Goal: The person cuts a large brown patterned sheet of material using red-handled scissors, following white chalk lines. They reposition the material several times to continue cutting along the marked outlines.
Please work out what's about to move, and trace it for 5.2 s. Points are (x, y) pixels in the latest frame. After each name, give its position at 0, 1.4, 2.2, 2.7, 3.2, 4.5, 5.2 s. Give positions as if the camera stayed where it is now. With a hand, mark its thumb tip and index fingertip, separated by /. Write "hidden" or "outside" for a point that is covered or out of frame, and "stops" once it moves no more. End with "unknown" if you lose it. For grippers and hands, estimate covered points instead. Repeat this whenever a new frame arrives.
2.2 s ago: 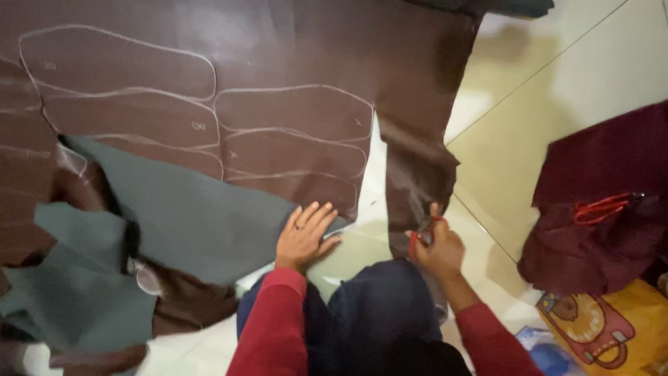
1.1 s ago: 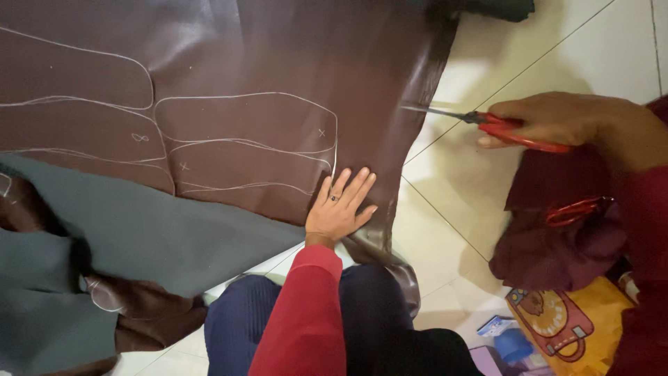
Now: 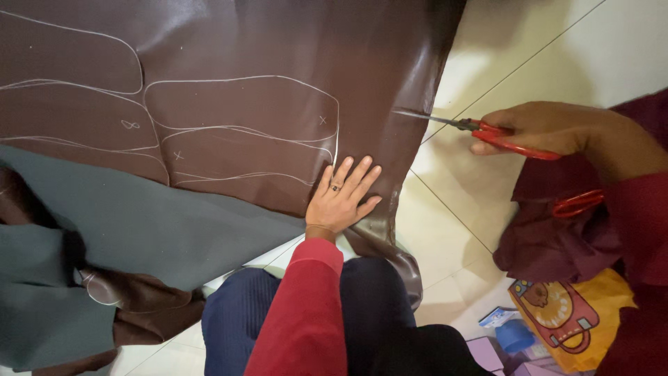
red-handled scissors: (475, 126) (462, 125) (431, 121) (430, 121) (418, 123) (409, 130) (397, 109)
left hand: (387, 188)/(388, 155) (388, 190)/(389, 159) (393, 189)/(392, 157) (393, 190)/(392, 158) (394, 190)/(394, 157) (400, 189)/(400, 156) (403, 187)/(403, 154)
right hand: (474, 150)/(495, 144) (459, 152)/(476, 145) (432, 149)/(449, 137) (426, 149)/(447, 141) (416, 150)/(441, 145) (404, 149)/(433, 161) (393, 130)/(426, 139)

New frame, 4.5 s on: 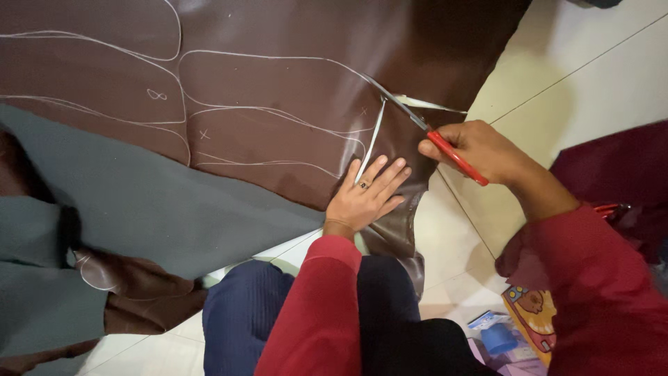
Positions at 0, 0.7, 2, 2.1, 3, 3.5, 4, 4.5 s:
red-handled scissors: (428, 131) (422, 108) (411, 74) (402, 69) (376, 61) (352, 57) (332, 61) (320, 58)
left hand: (414, 189)/(419, 156) (417, 188)/(422, 154) (419, 186)/(428, 150) (421, 185)/(430, 148) (424, 185)/(433, 148) stops
right hand: (422, 149)/(448, 164) (416, 129)/(446, 141) (406, 103)/(447, 102) (399, 96)/(439, 95) (372, 90)/(410, 82) (350, 88)/(384, 80) (330, 91)/(368, 81) (317, 90)/(362, 75)

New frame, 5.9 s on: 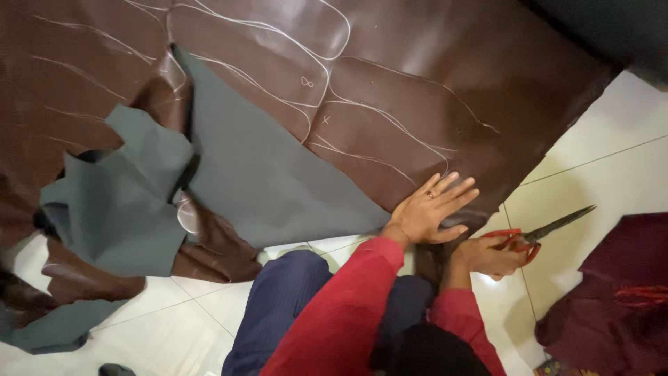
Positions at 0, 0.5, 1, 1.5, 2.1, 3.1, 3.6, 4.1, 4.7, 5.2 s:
red-handled scissors: (530, 238) (532, 221) (536, 210) (523, 211) (510, 212) hidden hidden (542, 208) (554, 202) (538, 203)
large brown sheet with chalk outlines: (266, 110) (266, 110) (266, 110) (266, 110) (266, 110) (206, 152) (186, 153) (142, 155) (108, 182) (75, 202)
left hand: (476, 226)/(490, 181) (318, 182)/(249, 164) (242, 159)/(174, 183) (250, 159)/(169, 181) (206, 156)/(161, 169) (301, 214)/(254, 187) (357, 201)/(307, 154) (260, 196)/(259, 175) outside outside
right hand: (522, 225)/(553, 241) (531, 209)/(560, 232) (538, 199)/(559, 216) (525, 201)/(552, 220) (512, 201)/(547, 218) unknown

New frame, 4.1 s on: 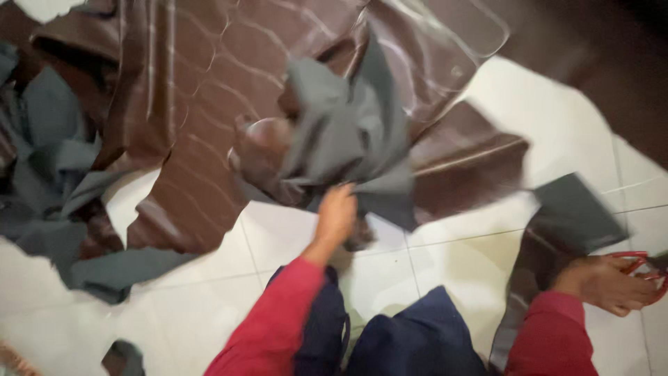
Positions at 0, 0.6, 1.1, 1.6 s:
red-handled scissors: (647, 272) (660, 269) (641, 266) (630, 271)
large brown sheet with chalk outlines: (282, 115) (222, 147) (199, 148) (240, 128)
left hand: (353, 188)/(355, 171) (74, 337)/(41, 338) (93, 316)/(40, 335) (264, 210)/(241, 184)
right hand: (663, 253)/outside (663, 258)/outside (667, 258)/outside (663, 262)/(664, 281)

